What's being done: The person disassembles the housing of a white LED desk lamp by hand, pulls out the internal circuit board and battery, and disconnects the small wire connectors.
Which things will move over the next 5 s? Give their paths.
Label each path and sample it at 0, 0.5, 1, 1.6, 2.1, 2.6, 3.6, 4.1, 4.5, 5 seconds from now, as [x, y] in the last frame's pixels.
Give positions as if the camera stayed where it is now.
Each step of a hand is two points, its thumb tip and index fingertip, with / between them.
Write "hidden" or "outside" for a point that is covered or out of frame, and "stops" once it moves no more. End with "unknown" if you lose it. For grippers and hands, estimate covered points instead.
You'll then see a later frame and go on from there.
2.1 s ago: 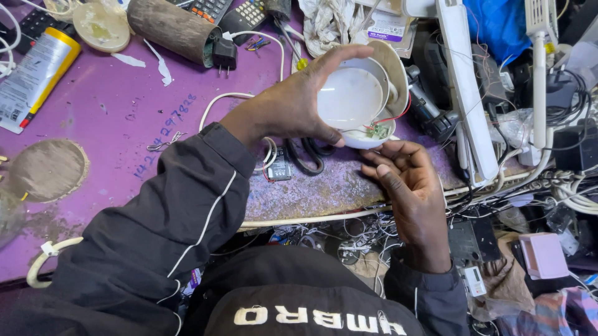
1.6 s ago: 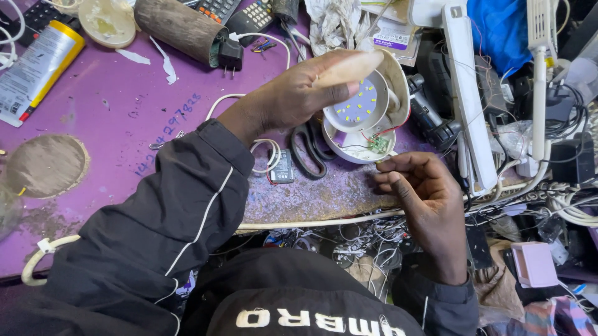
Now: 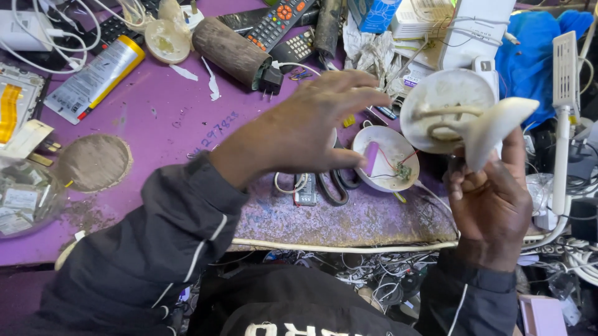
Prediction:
white gooseneck LED lamp with base lid: [458, 117] [462, 129] [447, 125] [435, 106] [395, 136] [385, 138] [413, 152] [409, 151] stops
left hand: [361, 166]/[390, 103] [426, 146]/[436, 131] [418, 142]/[422, 127] [401, 116]/[403, 112] [382, 127]/[378, 128] [391, 126]/[399, 126] [379, 137]/[386, 145] [370, 139]/[386, 143] [366, 137]/[383, 144] [371, 137]/[379, 145]
right hand: [484, 159]/[503, 110] [479, 183]/[500, 130] [482, 192]/[486, 145] [427, 244]/[472, 174] [359, 267]/[361, 222] [425, 202]/[432, 190] [434, 159]/[437, 170] [430, 167]/[434, 171] [432, 163]/[434, 175] [429, 164]/[435, 178]

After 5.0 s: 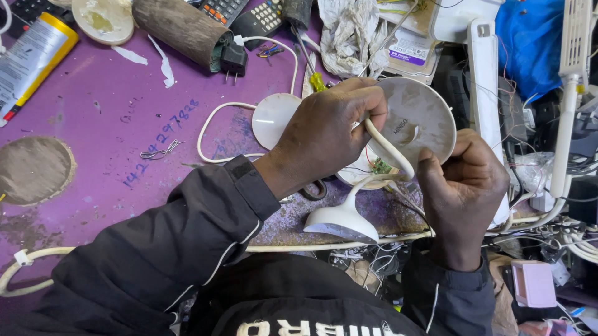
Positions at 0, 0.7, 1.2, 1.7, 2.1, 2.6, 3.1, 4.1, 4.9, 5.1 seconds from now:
white gooseneck LED lamp with base lid: [402, 135] [396, 129] [375, 118] [372, 111] [375, 111] [366, 112] [360, 113] [364, 112] [373, 120] [374, 120]
white lamp base shell with battery and circuit board: [366, 166] [366, 166] [366, 166] [366, 166] [366, 166] [393, 119] stops
left hand: [362, 119]/[371, 129] [353, 125]/[360, 123] [360, 106]/[349, 109] [360, 102]/[346, 105] [356, 99]/[347, 103] [358, 104]/[342, 103] [364, 105]/[338, 101] [371, 110]/[342, 102] [373, 116]/[344, 106] [375, 115]/[347, 106]
right hand: [428, 147]/[434, 162] [442, 161]/[431, 151] [430, 167]/[430, 165] [376, 190]/[421, 133] [365, 176]/[423, 108] [360, 187]/[425, 117] [358, 186]/[426, 123] [361, 186]/[425, 129] [367, 182]/[419, 128] [367, 181]/[412, 129]

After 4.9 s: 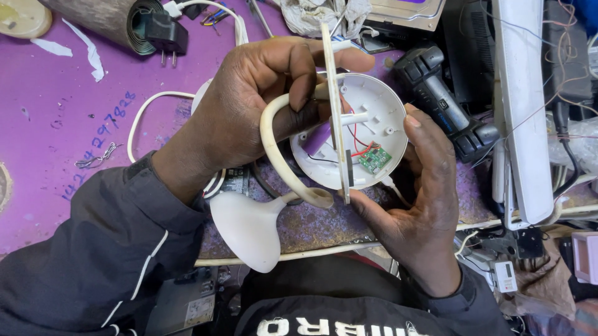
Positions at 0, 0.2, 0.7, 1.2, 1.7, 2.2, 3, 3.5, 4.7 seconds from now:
white gooseneck LED lamp with base lid: [336, 121] [337, 122] [339, 124] [341, 126] [361, 153] [364, 173] [366, 174] [354, 160] [344, 149]
white lamp base shell with battery and circuit board: [351, 132] [351, 132] [351, 131] [356, 130] [325, 156] [375, 105] [369, 105] [351, 135] [350, 135]
left hand: [337, 116]/[295, 106] [337, 115]/[297, 106] [328, 91]/[297, 106] [338, 108]/[299, 102] [350, 142]/[350, 39] [351, 161]/[362, 97] [347, 159]/[361, 97] [354, 142]/[363, 87] [353, 134]/[360, 87]
right hand: [349, 193]/[413, 121] [348, 193]/[405, 123] [348, 192]/[397, 126] [349, 191]/[377, 142] [355, 180]/[368, 163] [362, 184]/[378, 171] [360, 185]/[394, 165] [361, 194]/[386, 169] [352, 193]/[394, 163]

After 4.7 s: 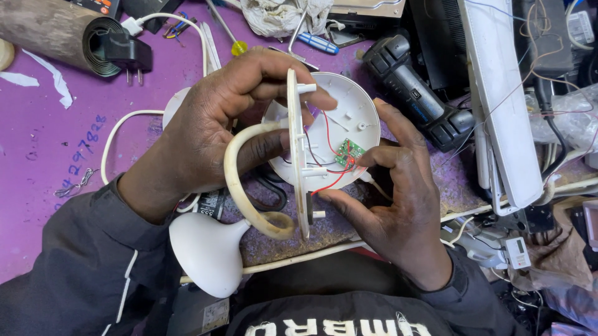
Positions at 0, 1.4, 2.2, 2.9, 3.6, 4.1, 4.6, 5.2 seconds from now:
white gooseneck LED lamp with base lid: [297, 154] [297, 109] [297, 108] [296, 104] [293, 94] [285, 81] [284, 87] [295, 94]
white lamp base shell with battery and circuit board: [326, 132] [354, 135] [345, 150] [339, 154] [326, 152] [319, 141] [319, 141] [324, 145]
left hand: [297, 139]/[309, 86] [284, 89]/[276, 45] [282, 86]/[275, 49] [279, 84]/[273, 49] [269, 72]/[259, 51] [255, 56]/[259, 39] [257, 56]/[262, 45] [274, 73]/[282, 74]
right hand: [323, 195]/[363, 160] [322, 191]/[346, 139] [322, 194]/[358, 151] [321, 194]/[365, 161] [323, 194]/[365, 165] stops

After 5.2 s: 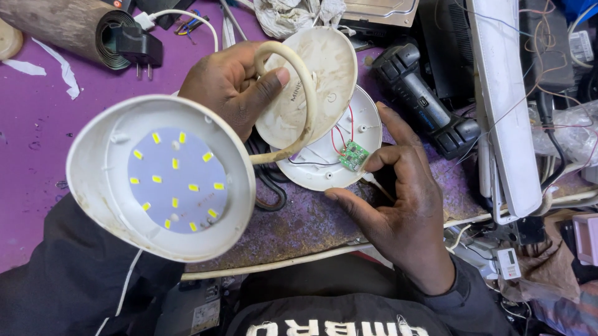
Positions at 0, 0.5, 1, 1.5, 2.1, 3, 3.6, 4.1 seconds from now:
white gooseneck LED lamp with base lid: [304, 93] [309, 106] [304, 103] stops
left hand: [285, 72]/[291, 74] [295, 80]/[282, 107] [291, 73]/[260, 101] [278, 92]/[276, 84] [282, 73]/[258, 106] stops
right hand: [330, 194]/[371, 170] [332, 194]/[372, 168] [329, 193]/[371, 164] [330, 190]/[365, 160] stops

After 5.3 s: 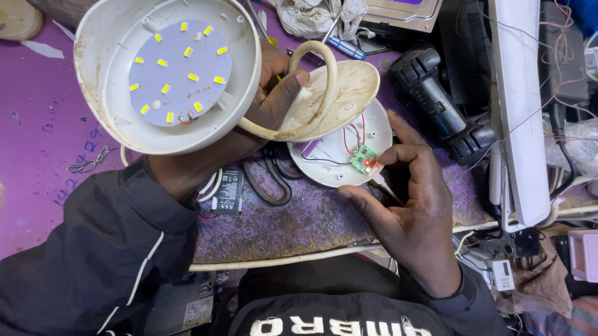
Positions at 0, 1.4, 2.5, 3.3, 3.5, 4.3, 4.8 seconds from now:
white gooseneck LED lamp with base lid: [327, 101] [308, 79] [309, 85] [307, 81] stops
white lamp base shell with battery and circuit board: [341, 144] [338, 134] stops
left hand: [310, 69]/[276, 102] [287, 71]/[297, 92] [296, 60]/[296, 88] [286, 70]/[298, 91] [287, 71]/[297, 89] [289, 69]/[300, 90] [286, 70]/[295, 93]
right hand: [343, 189]/[382, 160] [342, 191]/[382, 160] [342, 192]/[384, 159] [341, 193]/[383, 161] [340, 193]/[383, 161] [340, 193]/[384, 159] [340, 197]/[380, 141]

